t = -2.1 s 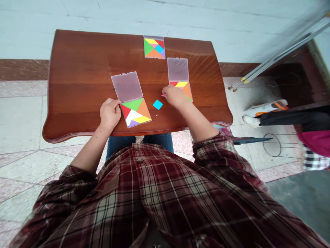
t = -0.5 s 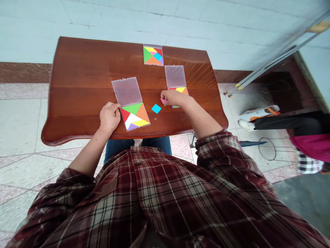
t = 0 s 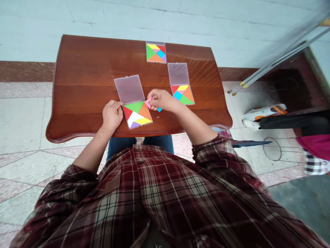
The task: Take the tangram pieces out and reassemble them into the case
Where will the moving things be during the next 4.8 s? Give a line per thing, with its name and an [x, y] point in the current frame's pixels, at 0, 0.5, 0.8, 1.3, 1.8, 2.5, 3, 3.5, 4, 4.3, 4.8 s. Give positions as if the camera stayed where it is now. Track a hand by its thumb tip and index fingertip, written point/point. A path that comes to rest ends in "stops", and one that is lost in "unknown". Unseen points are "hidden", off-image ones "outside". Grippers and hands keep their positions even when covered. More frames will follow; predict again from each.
small pink triangle tangram piece: [148, 103] [132, 120] [132, 120] [132, 120] [132, 120] [131, 122] [132, 119] [132, 120] [130, 123] stops
right hand: [150, 104]/[147, 101] [133, 116]/[135, 121] [134, 116]/[137, 120] [132, 116]/[138, 119] [134, 119]/[135, 119] [135, 122]/[136, 121] [134, 115]/[135, 118] [136, 114]/[136, 117] [132, 122]/[131, 124] [132, 125]/[131, 126] [132, 121]/[131, 123]

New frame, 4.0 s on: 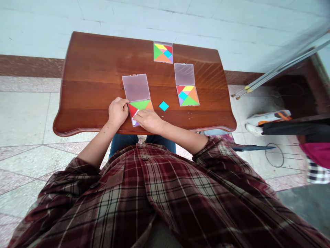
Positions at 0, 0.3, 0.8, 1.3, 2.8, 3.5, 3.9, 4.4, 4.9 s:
small pink triangle tangram piece: [134, 121] [134, 120] [134, 121] [135, 120] [134, 120] [134, 120] [134, 120] [135, 119] [144, 107]
right hand: [137, 120]/[136, 121] [137, 122]/[135, 123] [137, 119]/[135, 121] [140, 116]/[137, 118] [139, 115]/[139, 119] [157, 106]/[152, 108] [139, 119]/[138, 117] [137, 121]/[136, 118] [147, 109]/[146, 109]

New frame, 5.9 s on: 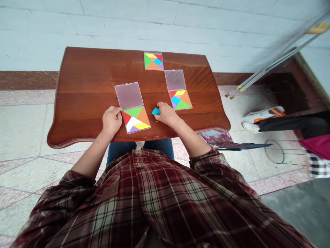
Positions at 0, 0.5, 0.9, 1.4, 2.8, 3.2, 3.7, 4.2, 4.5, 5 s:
small pink triangle tangram piece: [159, 113] [169, 112] stops
blue square tangram piece: [156, 112] [134, 121] [133, 122] [131, 123] [131, 122] [131, 122] [131, 120] [150, 103] [153, 111] [153, 111]
left hand: [119, 113]/[123, 112] [119, 114]/[124, 112] [120, 114]/[124, 112] [120, 113]/[124, 112] [119, 113]/[124, 112] [119, 113]/[124, 112] [119, 113]/[124, 111] [119, 113]/[123, 112] [117, 112]/[122, 110] [123, 119]/[127, 117]
right hand: [156, 115]/[157, 107] [137, 126]/[133, 120] [137, 125]/[131, 121] [137, 124]/[130, 123] [131, 125]/[126, 120] [132, 125]/[123, 117] [132, 124]/[126, 117] [148, 105]/[147, 103] [152, 113]/[152, 110] [153, 112]/[153, 109]

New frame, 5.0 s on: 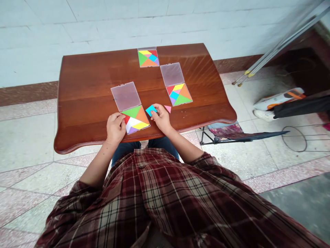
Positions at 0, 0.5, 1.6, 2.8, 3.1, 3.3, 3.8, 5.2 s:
blue square tangram piece: [151, 110] [150, 111] [150, 112] [139, 117] [140, 116] [145, 113] stops
right hand: [151, 111]/[151, 108] [150, 112]/[151, 108] [150, 113]/[151, 109] [138, 118]/[136, 111] [140, 117]/[139, 111] [144, 115]/[145, 108] [146, 115]/[146, 109] [147, 114]/[149, 109]

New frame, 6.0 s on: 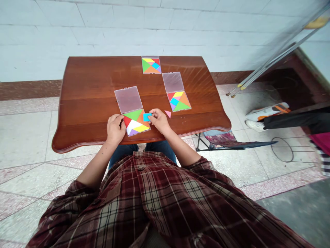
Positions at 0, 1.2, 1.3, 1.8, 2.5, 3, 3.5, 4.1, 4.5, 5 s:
blue square tangram piece: [147, 117] [146, 115] [146, 115] [137, 122] [134, 124] stops
left hand: [123, 122]/[126, 118] [123, 122]/[126, 119] [123, 122]/[126, 119] [123, 122]/[126, 119] [123, 122]/[127, 119] [123, 122]/[127, 120] [123, 122]/[127, 120] [123, 122]/[127, 120] [123, 122]/[127, 120] [128, 125]/[132, 123]
right hand: [148, 116]/[150, 114] [147, 121]/[148, 112] [147, 121]/[148, 112] [138, 128]/[139, 121] [134, 128]/[138, 123] [135, 128]/[137, 124] [131, 129]/[136, 124] [135, 128]/[138, 125] [136, 128]/[136, 124] [142, 129]/[138, 126]

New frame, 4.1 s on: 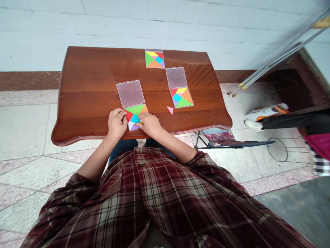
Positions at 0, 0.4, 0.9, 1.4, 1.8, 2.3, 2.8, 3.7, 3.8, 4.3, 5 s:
blue square tangram piece: [135, 119] [135, 119] [135, 120] [136, 118] [136, 119] [135, 119] [135, 119] [135, 119] [135, 119] [140, 109] [162, 108]
left hand: [124, 117]/[128, 115] [124, 117]/[128, 116] [130, 120]/[133, 118] [132, 121]/[134, 120] [131, 121]/[134, 119] [131, 121]/[133, 119] [130, 120]/[133, 117] [125, 118]/[128, 115] stops
right hand: [136, 124]/[139, 120] [137, 124]/[137, 120] [143, 125]/[140, 121] [144, 124]/[139, 122] [144, 125]/[139, 122] [143, 124]/[139, 122] [142, 124]/[139, 122] [135, 124]/[138, 119] [134, 124]/[138, 118] [145, 110]/[144, 113] [141, 114]/[141, 108]

